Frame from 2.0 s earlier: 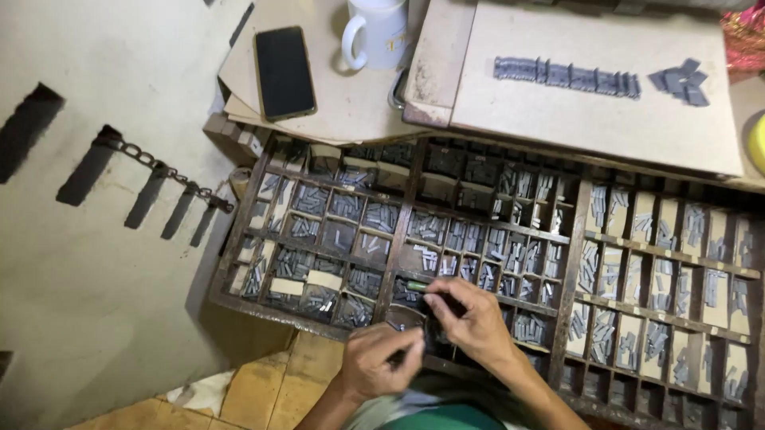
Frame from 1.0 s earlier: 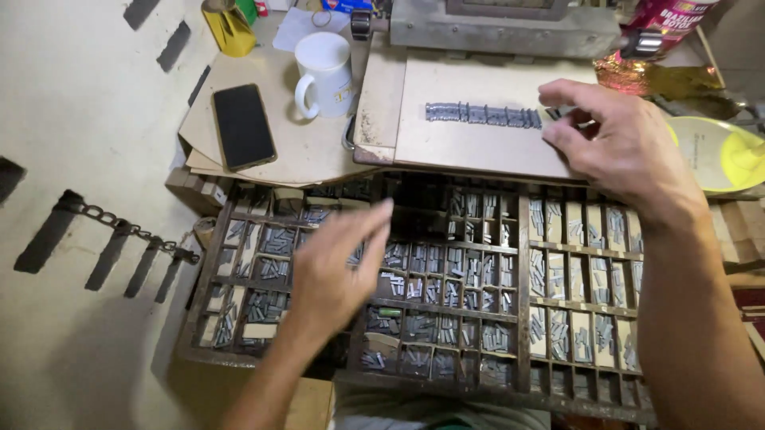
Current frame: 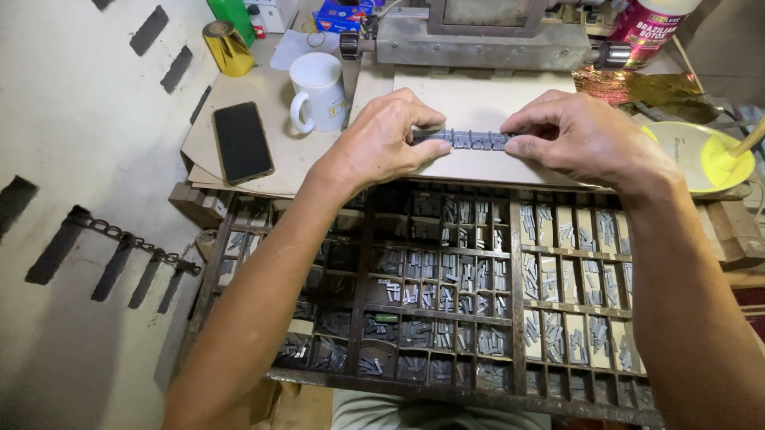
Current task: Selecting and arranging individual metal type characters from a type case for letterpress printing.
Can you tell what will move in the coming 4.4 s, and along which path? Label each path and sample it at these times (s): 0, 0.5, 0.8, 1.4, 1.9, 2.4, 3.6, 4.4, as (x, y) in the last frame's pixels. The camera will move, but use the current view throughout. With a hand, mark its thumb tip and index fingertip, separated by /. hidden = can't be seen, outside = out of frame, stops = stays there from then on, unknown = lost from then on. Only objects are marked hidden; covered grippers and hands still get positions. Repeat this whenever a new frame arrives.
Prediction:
line of metal type: (463, 140) (472, 138) (474, 139) (493, 138) (493, 138) (488, 139) hidden (462, 137)
small bunch of metal type pieces: hidden hidden hidden hidden hidden hidden (524, 160) (484, 215)
left hand: (448, 148)/(441, 139) (452, 144)/(450, 125) (458, 142)/(454, 122) (461, 126)/(455, 115) (515, 121)/(513, 95) (477, 144)/(471, 132) (508, 169)/(513, 154) (476, 228)/(481, 205)
right hand: (508, 148)/(502, 135) (551, 117)/(547, 102) (538, 135)/(537, 108) (549, 113)/(544, 102) (576, 124)/(570, 117) (518, 148)/(504, 139) (536, 155)/(508, 156) (522, 209)/(496, 192)

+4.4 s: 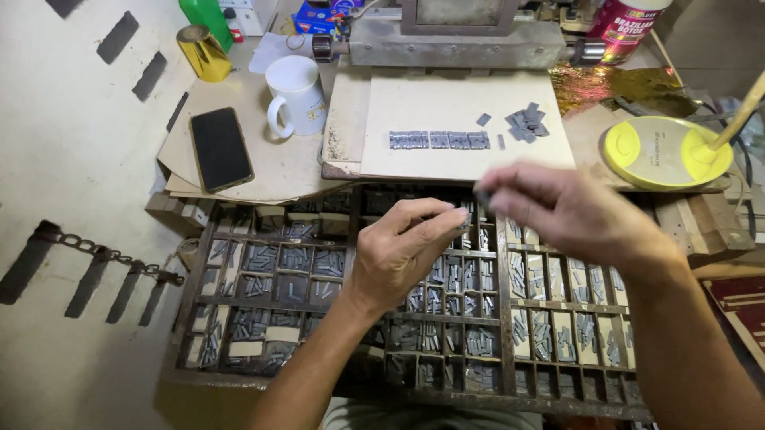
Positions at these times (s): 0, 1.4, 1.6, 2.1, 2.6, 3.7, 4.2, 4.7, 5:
small bunch of metal type pieces: (463, 219) (435, 314) (438, 320) (435, 330) (431, 334) (338, 380) (365, 339) (372, 346) (383, 350)
left hand: (455, 232)/(458, 209) (435, 324)/(437, 310) (440, 332)/(440, 316) (435, 338)/(435, 322) (430, 341)/(431, 325) (343, 377)/(341, 362) (368, 345)/(367, 331) (373, 352)/(372, 336) (383, 357)/(381, 339)
right hand: (501, 211)/(476, 193) (497, 279)/(491, 283) (467, 328)/(459, 320) (447, 341)/(436, 327) (440, 345)/(435, 327) (248, 304)/(239, 296) unknown

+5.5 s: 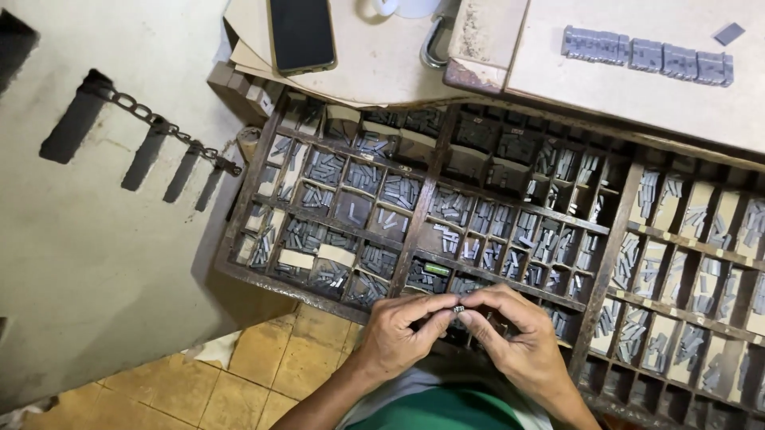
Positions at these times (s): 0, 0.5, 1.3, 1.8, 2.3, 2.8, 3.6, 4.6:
small bunch of metal type pieces: (458, 309) (452, 310) (409, 284) (390, 273) (386, 267) (387, 265) (363, 283) (361, 271)
left hand: (451, 317)/(454, 296) (447, 319)/(450, 300) (407, 291)/(409, 278) (386, 274)/(390, 262) (386, 269)/(388, 258) (386, 268)/(386, 257) (367, 289)/(368, 276) (364, 282)/(360, 264)
right hand: (462, 318)/(457, 300) (455, 316)/(453, 306) (444, 255)/(443, 258) (379, 117)/(383, 125) (365, 100)/(370, 122) (391, 194)/(370, 184) (372, 242)/(362, 239) (394, 246)/(401, 204)

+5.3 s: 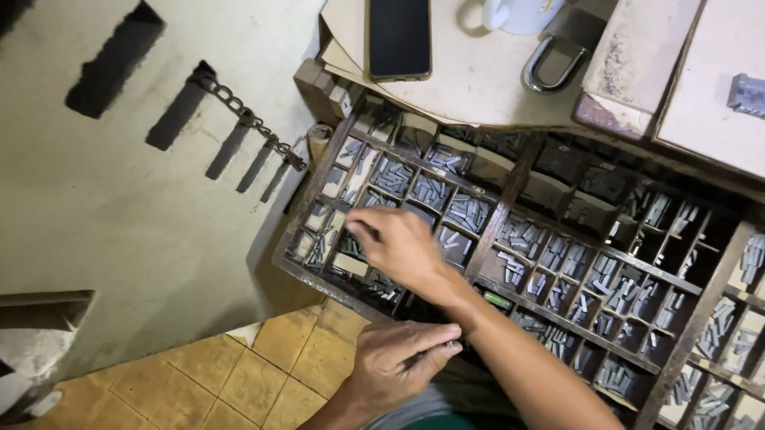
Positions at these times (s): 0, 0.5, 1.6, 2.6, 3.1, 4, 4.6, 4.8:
small bunch of metal type pieces: (451, 344) (423, 296) (318, 218) (317, 216) hidden hidden hidden hidden
left hand: (458, 345)/(456, 330) (426, 308)/(423, 286) (313, 223)/(309, 212) (313, 224)/(310, 213) (310, 216)/(308, 207) (309, 220)/(306, 209) (320, 222)/(317, 213) (307, 209)/(309, 199)
right hand: (352, 226)/(342, 223) (436, 251)/(421, 237) (445, 284)/(440, 263) (419, 229)/(406, 239) unknown

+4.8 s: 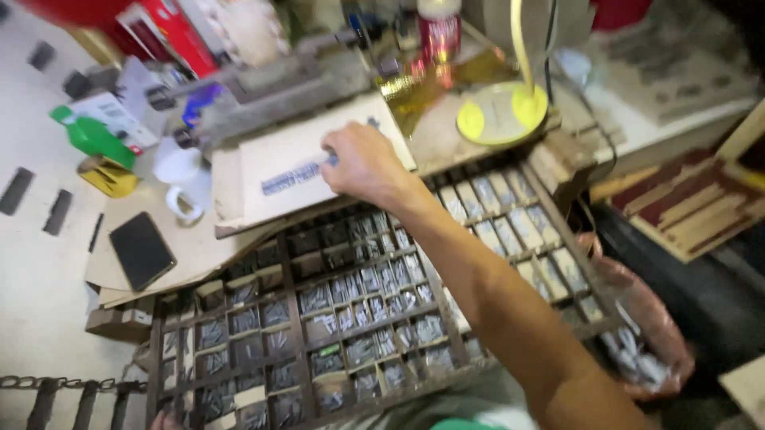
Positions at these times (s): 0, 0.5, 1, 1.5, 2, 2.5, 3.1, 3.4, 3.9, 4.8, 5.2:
small bunch of metal type pieces: hidden (424, 186) (422, 366) (423, 398) (426, 393) (416, 394) (352, 426) (356, 423) (386, 404) (332, 415) (342, 425)
left hand: (190, 388)/(190, 378) (204, 364)/(202, 361) (414, 393)/(411, 353) (419, 405)/(422, 384) (425, 402)/(426, 381) (418, 400)/(418, 382) (354, 423)/(362, 417) (361, 424)/(365, 411) (388, 412)/(391, 391) (340, 417)/(345, 406) outside/(345, 409)
right hand: (323, 169)/(332, 158) (425, 196)/(429, 187) (420, 379)/(427, 373) (427, 407)/(423, 387) (434, 400)/(427, 384) (429, 392)/(425, 391) (294, 341)/(296, 331) (373, 378)/(369, 369) (418, 360)/(413, 341) (366, 408)/(361, 396) (340, 388)/(330, 380)

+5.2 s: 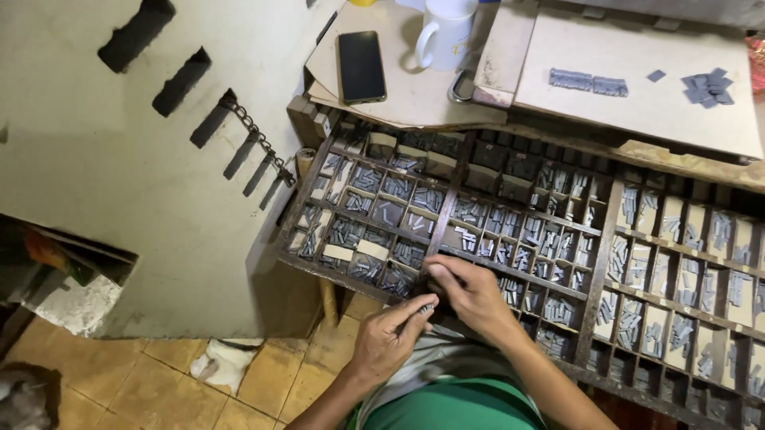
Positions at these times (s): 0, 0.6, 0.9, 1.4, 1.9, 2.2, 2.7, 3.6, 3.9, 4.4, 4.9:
small bunch of metal type pieces: (426, 308) (436, 312) (438, 310) (409, 299) (400, 300) (400, 294) (426, 302) (454, 357) (466, 371) (453, 358) (451, 348)
left hand: (427, 316)/(433, 296) (434, 319)/(439, 297) (441, 320)/(442, 296) (414, 308)/(418, 289) (408, 303)/(413, 288) (407, 296)/(414, 281) (431, 308)/(436, 294) (456, 362)/(468, 342) (459, 371)/(478, 354) (452, 359)/(465, 340) (456, 356)/(464, 337)
right hand: (433, 275)/(423, 262) (443, 318)/(437, 304) (447, 314)/(439, 309) (436, 284)/(434, 288) (380, 144)/(383, 145) (400, 187)/(394, 188) (459, 283)/(468, 255) (433, 284)/(428, 277) (394, 271)/(408, 285) (464, 263)/(459, 253) (481, 275)/(476, 267)

